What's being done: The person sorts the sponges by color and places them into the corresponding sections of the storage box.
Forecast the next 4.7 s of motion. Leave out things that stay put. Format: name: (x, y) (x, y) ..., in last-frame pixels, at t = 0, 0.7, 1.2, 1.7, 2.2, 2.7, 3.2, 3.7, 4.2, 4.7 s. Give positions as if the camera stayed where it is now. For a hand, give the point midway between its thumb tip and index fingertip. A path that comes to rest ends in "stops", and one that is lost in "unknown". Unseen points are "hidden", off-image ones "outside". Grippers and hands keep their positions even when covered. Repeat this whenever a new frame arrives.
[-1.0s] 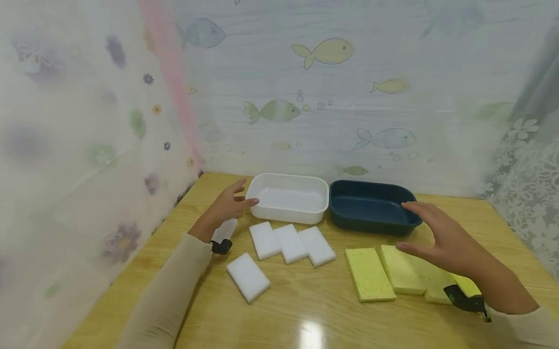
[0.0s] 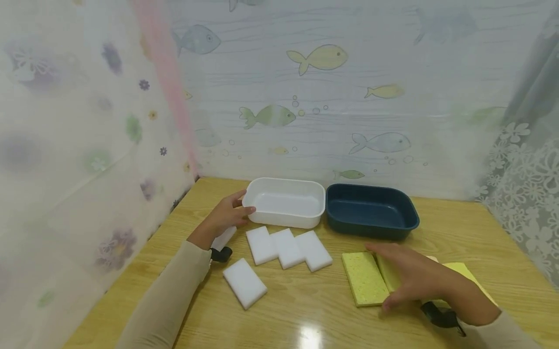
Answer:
thin yellow sponge: (365, 278) (365, 277) (361, 267) (343, 232) (322, 205) (310, 194) (305, 200) (303, 201) (304, 206) (304, 206)
right hand: (369, 274) (367, 273) (364, 263) (347, 232) (324, 204) (311, 193) (307, 197) (305, 199) (307, 198) (324, 204)

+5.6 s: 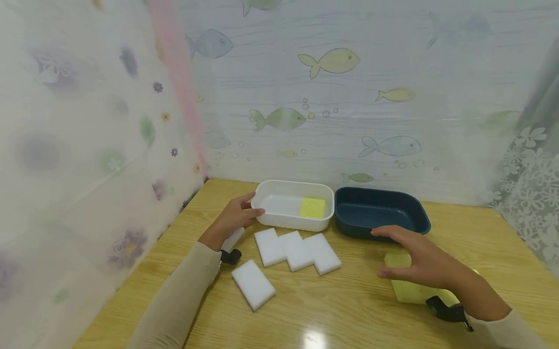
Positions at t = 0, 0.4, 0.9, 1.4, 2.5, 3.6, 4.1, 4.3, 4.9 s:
thick pale yellow sponge: (407, 281) (407, 281) (407, 281) (409, 277) (397, 273) (354, 233) (340, 213) (335, 207) (321, 199)
right hand: (372, 252) (391, 261) (407, 264) (408, 273) (398, 269) (356, 230) (341, 211) (337, 206) (323, 200)

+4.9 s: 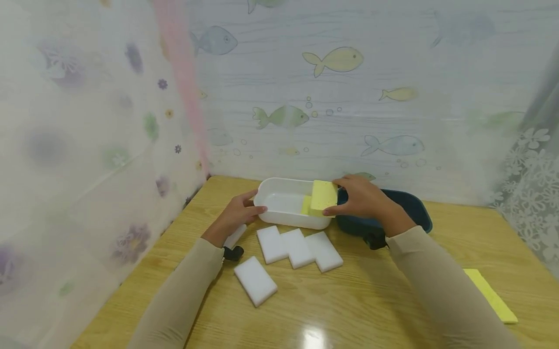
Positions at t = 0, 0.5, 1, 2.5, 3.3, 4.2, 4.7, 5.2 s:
thick pale yellow sponge: (442, 298) (442, 298) (442, 298) (442, 298) (442, 298) (442, 298) (442, 298) (428, 281)
bright yellow sponge: (491, 296) (491, 296) (491, 296) (491, 296) (491, 296) (491, 296) (486, 297) (462, 292)
right hand: (325, 198) (319, 195) (316, 201) (327, 201) (369, 226) (431, 252) (462, 273) (440, 271)

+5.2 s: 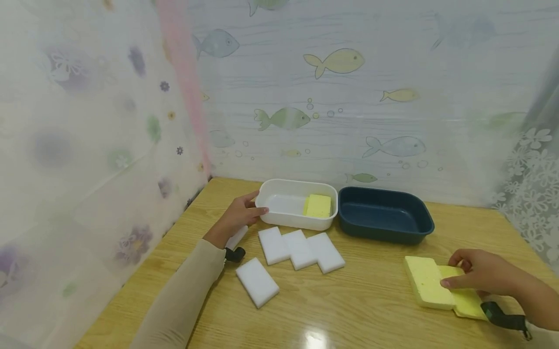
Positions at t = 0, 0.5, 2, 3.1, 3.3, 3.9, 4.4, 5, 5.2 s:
thick pale yellow sponge: (430, 282) (405, 274) (387, 272) stops
bright yellow sponge: (464, 293) (439, 287) (425, 273) (397, 237) (379, 225) (352, 207) (333, 198) (322, 196) (321, 197)
right hand: (442, 272) (420, 267) (431, 271) (401, 239) (384, 227) (355, 210) (336, 199) (326, 195) (325, 196)

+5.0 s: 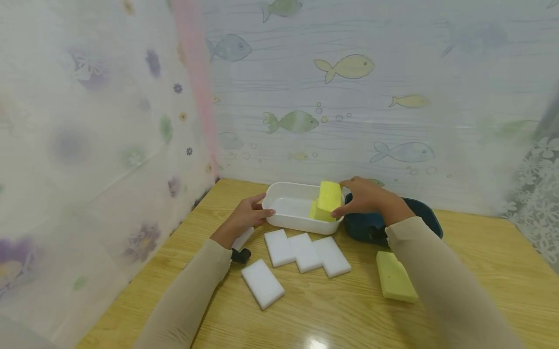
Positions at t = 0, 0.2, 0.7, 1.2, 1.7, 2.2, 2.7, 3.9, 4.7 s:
right hand: (333, 199) (332, 200) (331, 204) (328, 205) (330, 205) (334, 204) (345, 209) (380, 251) (392, 266)

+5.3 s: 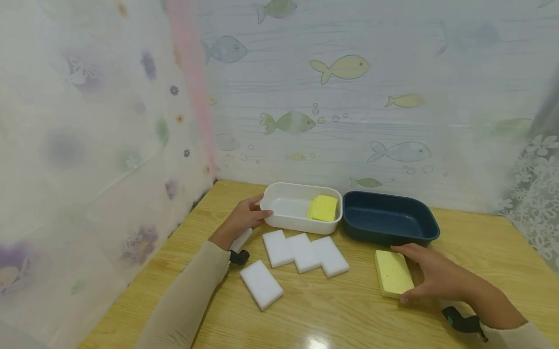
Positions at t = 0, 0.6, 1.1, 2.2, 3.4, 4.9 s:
thick pale yellow sponge: (394, 273) (394, 273) (391, 269) (374, 242) (336, 204) (301, 198)
right hand: (392, 270) (393, 270) (393, 265) (375, 239) (336, 204) (301, 197)

